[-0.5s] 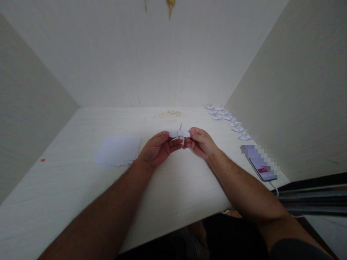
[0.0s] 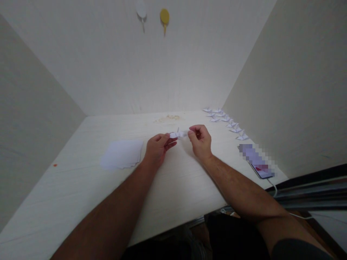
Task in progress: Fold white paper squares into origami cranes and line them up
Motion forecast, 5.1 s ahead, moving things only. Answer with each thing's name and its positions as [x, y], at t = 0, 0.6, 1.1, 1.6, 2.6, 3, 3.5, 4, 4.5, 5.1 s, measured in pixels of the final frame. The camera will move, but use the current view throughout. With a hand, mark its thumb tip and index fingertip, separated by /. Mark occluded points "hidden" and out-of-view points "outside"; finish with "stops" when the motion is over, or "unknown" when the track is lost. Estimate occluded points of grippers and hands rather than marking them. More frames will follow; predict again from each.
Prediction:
white origami crane: [179, 134] [180, 139] [179, 135] [177, 132] [222, 126] stops
right hand: [189, 131]/[190, 130] [183, 134]/[185, 138] [180, 137]/[183, 141] [182, 134]/[183, 138] [227, 128]/[225, 128] stops

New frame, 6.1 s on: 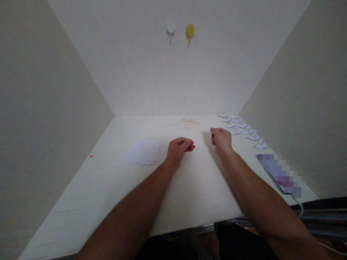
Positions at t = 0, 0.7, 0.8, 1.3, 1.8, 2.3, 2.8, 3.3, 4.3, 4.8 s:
white paper square: [144, 152] [144, 152] [144, 152] [146, 152] [149, 150] [149, 149] [177, 133] [192, 144] stops
left hand: [193, 140]/[192, 144] [185, 140]/[185, 143] [175, 139]/[174, 141] [154, 157]/[145, 148] [153, 156]/[144, 149] [145, 154]/[141, 146] [172, 130]/[171, 134] [181, 136]/[181, 144] [182, 142]/[179, 146] [186, 146]/[183, 150]

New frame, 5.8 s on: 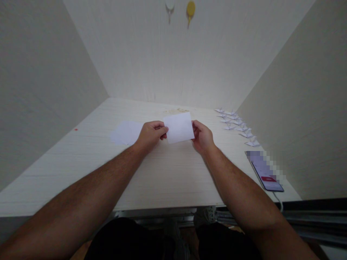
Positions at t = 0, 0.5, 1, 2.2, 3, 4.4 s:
white paper square: [178, 128] [177, 134] stops
left hand: [169, 130]/[166, 134] [173, 133]/[171, 137] [173, 135]/[173, 135] [176, 131]/[173, 133] stops
right hand: [193, 121]/[190, 125] [180, 128]/[181, 125] [176, 131]/[177, 127] [180, 127]/[182, 130] stops

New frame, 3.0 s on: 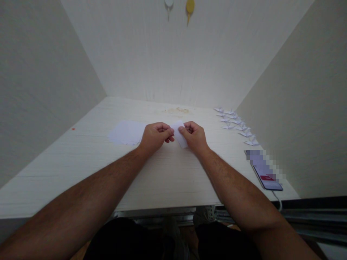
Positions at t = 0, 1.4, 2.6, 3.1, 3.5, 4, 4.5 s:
white paper square: [178, 134] [179, 134] [179, 135] [180, 140] [180, 142] [176, 137] [171, 131]
left hand: [176, 130]/[172, 133] [176, 130]/[173, 134] [176, 130]/[172, 133] [176, 133]/[172, 135] [175, 134]/[171, 136] [170, 130]/[167, 132] [165, 126]/[163, 128]

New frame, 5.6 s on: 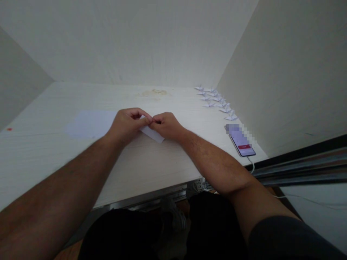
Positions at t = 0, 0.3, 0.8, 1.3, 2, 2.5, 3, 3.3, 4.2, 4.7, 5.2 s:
white paper square: [152, 131] [151, 131] [142, 129] [143, 128] [150, 126] [151, 128] [151, 128] [151, 128] [150, 116] [149, 117] [147, 116]
left hand: [152, 119]/[149, 119] [147, 116]/[145, 118] [142, 116]/[138, 118] [146, 120]/[142, 120] [148, 121]/[148, 120] [149, 122]/[149, 121] [149, 122]/[150, 122] [147, 121]/[150, 121] [144, 110]/[144, 112] [144, 111]/[144, 113] [140, 112]/[141, 111]
right hand: [148, 122]/[158, 129] [148, 122]/[158, 129] [150, 126]/[145, 118] [148, 127]/[154, 127] [152, 120]/[156, 122] [152, 121]/[156, 124] [153, 121]/[157, 124] [153, 120]/[157, 124] [151, 110]/[157, 115] [153, 110]/[156, 117] [152, 114]/[156, 120]

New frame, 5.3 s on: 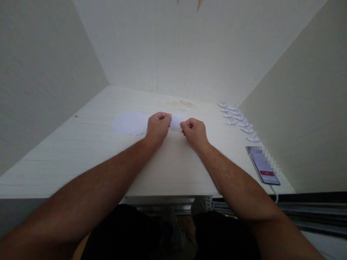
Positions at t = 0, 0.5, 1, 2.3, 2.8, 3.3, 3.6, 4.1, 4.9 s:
white paper square: [176, 123] [176, 136] [174, 129] [176, 130] [179, 126] [178, 130] [178, 130] [174, 132] [171, 133]
left hand: [172, 119]/[172, 118] [181, 127]/[178, 128] [177, 120]/[176, 123] [179, 123]/[179, 122] [176, 122]/[176, 122] [176, 125]/[175, 127] [176, 125]/[175, 127] [173, 127]/[172, 129] [174, 125]/[172, 126]
right hand: [181, 123]/[183, 129] [179, 130]/[182, 135] [176, 123]/[182, 134] [180, 125]/[184, 131] [184, 121]/[182, 126] [184, 124]/[182, 127] [184, 124]/[183, 126] [181, 126]/[176, 125] [182, 129]/[177, 128]

